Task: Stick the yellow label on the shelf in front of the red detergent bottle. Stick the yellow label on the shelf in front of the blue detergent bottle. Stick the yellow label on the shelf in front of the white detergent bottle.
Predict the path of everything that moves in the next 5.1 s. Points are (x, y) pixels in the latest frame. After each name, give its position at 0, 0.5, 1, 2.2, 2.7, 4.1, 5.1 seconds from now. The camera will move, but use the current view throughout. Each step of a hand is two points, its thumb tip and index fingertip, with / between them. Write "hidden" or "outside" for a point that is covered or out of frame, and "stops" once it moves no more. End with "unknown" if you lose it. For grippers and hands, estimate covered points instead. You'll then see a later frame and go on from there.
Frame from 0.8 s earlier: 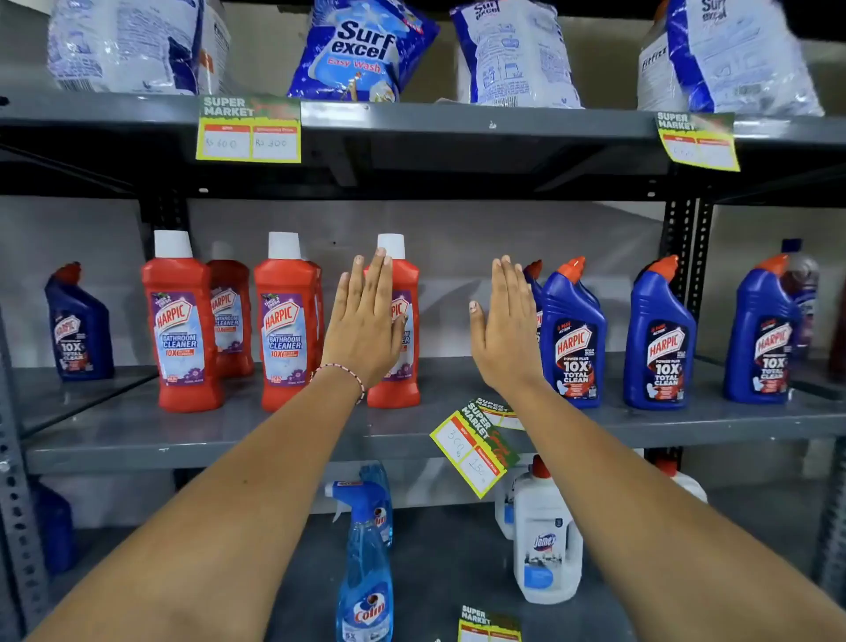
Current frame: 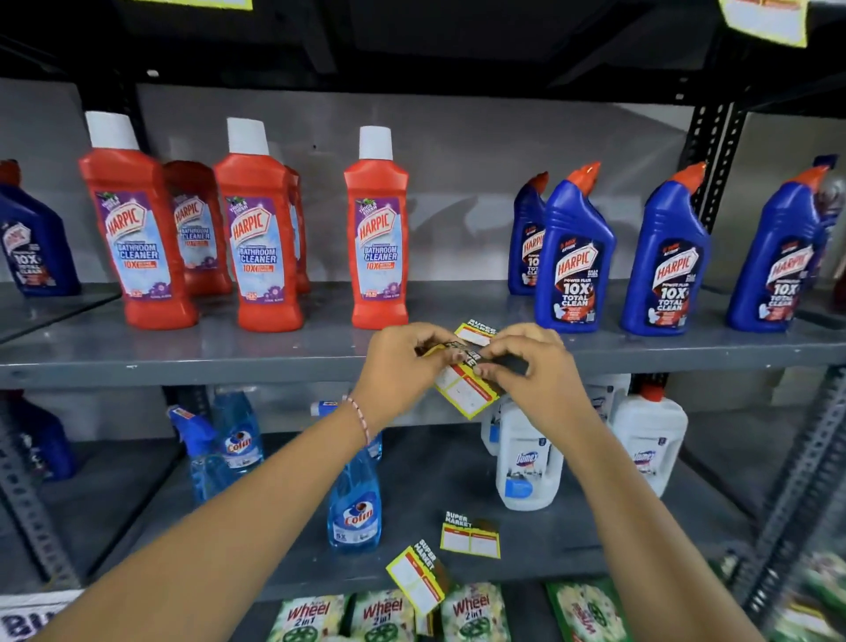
yellow supermarket price label: (465, 383) (254, 395) (237, 385) (238, 387) (238, 387) (238, 387) hidden
yellow supermarket price label: (477, 332) (477, 332) (477, 332) (637, 367) (683, 374) (681, 365) (681, 365)
yellow supermarket price label: (471, 535) (471, 535) (471, 535) (471, 535) hidden (492, 534) (625, 570)
left hand: (455, 354)/(460, 347) (233, 373)/(226, 384) (185, 357)/(156, 350) (608, 360)/(602, 358) (674, 357)/(657, 371) (474, 522)/(476, 527) (581, 552)/(560, 562)
right hand: (480, 370)/(480, 357) (260, 369)/(255, 361) (279, 358)/(260, 342) (640, 363)/(654, 332) (702, 354)/(710, 341) (500, 542)/(500, 514) (657, 566)/(668, 574)

